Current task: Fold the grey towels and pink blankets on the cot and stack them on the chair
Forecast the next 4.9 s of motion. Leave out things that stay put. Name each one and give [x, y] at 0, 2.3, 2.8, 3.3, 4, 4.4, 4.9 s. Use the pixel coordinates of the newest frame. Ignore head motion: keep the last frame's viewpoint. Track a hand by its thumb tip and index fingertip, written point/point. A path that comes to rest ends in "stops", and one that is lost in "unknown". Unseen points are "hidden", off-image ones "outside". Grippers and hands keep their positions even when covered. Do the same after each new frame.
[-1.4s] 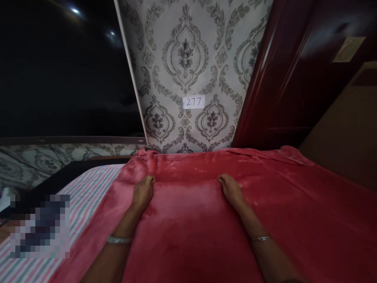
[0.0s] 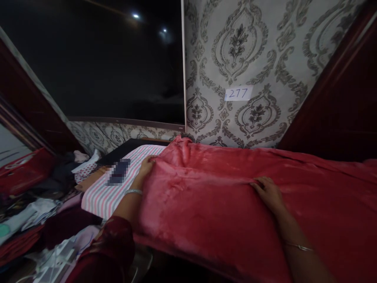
pink fleece blanket: [253, 208] [245, 189] [240, 188] [248, 187] [246, 196] [254, 211] [283, 216]
right hand: [250, 181]/[251, 182] [334, 190]/[320, 178] [307, 184]/[299, 178] [325, 177]/[314, 176] [340, 183]/[330, 181] outside unknown

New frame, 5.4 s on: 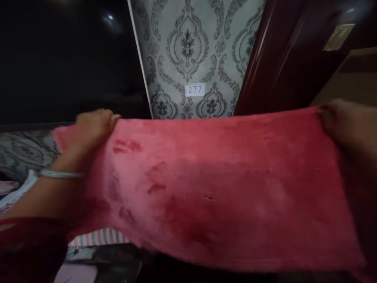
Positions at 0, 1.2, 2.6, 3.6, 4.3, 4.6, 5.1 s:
pink fleece blanket: [221, 185] [211, 169] [215, 169] [212, 168] [208, 175] [206, 175] [207, 171]
left hand: [116, 114]/[110, 118] [139, 152]/[136, 151] [116, 184]/[111, 186] [111, 184]/[110, 180] [128, 157]/[124, 155] [135, 154]/[137, 152] [126, 152]/[126, 149]

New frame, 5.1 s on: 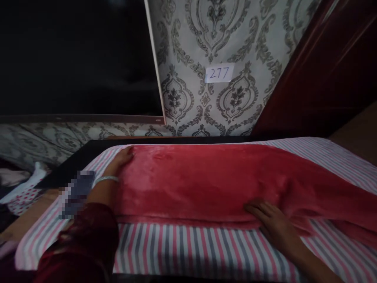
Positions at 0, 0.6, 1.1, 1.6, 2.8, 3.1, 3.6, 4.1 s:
pink fleece blanket: [233, 182] [237, 185] [219, 182] [246, 189] [241, 180] [234, 187] [226, 180] [243, 177]
right hand: [261, 215]/[244, 206] [259, 217]/[243, 205] [253, 221]/[235, 210] [362, 226]/[346, 209] [273, 193]/[271, 195] [327, 213]/[313, 191] outside outside

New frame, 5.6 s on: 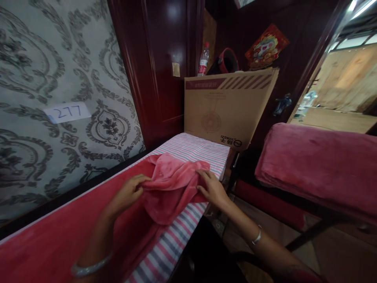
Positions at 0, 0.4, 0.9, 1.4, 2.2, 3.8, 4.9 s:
pink fleece blanket: [127, 220] [131, 215] [132, 212] [130, 221] [124, 209] [133, 213] [182, 168]
left hand: [142, 190]/[151, 186] [142, 191]/[145, 193] [136, 189]/[138, 191] [133, 191]/[132, 191] [206, 167]/[199, 169] [121, 151]/[120, 140] [183, 110]/[185, 109]
right hand: [198, 184]/[194, 173] [222, 158]/[223, 158] [204, 163]/[206, 162] [205, 175]/[207, 173] [215, 170]/[215, 170] [229, 135]/[230, 134] [228, 131]/[231, 130]

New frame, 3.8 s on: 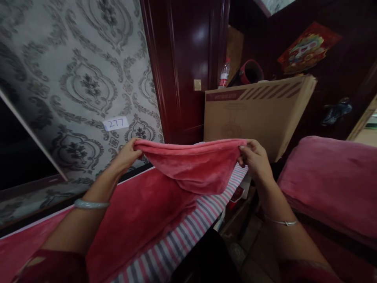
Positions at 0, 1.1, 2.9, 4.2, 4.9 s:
pink fleece blanket: [147, 200] [198, 172] [204, 179] [173, 184] [160, 194]
left hand: [145, 153]/[145, 144] [202, 120]/[204, 119] [204, 142]/[202, 142] [216, 186]/[217, 183] [203, 179]/[205, 181]
right hand: [239, 146]/[241, 145] [249, 142]/[252, 141] [246, 153]/[248, 151] [247, 155]/[247, 151] [246, 158]/[252, 152]

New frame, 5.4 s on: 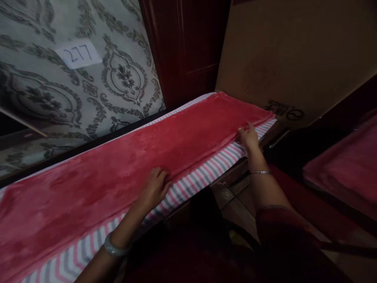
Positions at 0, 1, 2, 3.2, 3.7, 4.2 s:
pink fleece blanket: [144, 159] [135, 169] [135, 169] [134, 176] [146, 168] hidden
left hand: [169, 180]/[170, 176] [129, 207]/[130, 199] [122, 203]/[115, 190] outside outside unknown
right hand: [237, 130]/[245, 123] [188, 170]/[186, 158] [184, 164]/[187, 152] unknown

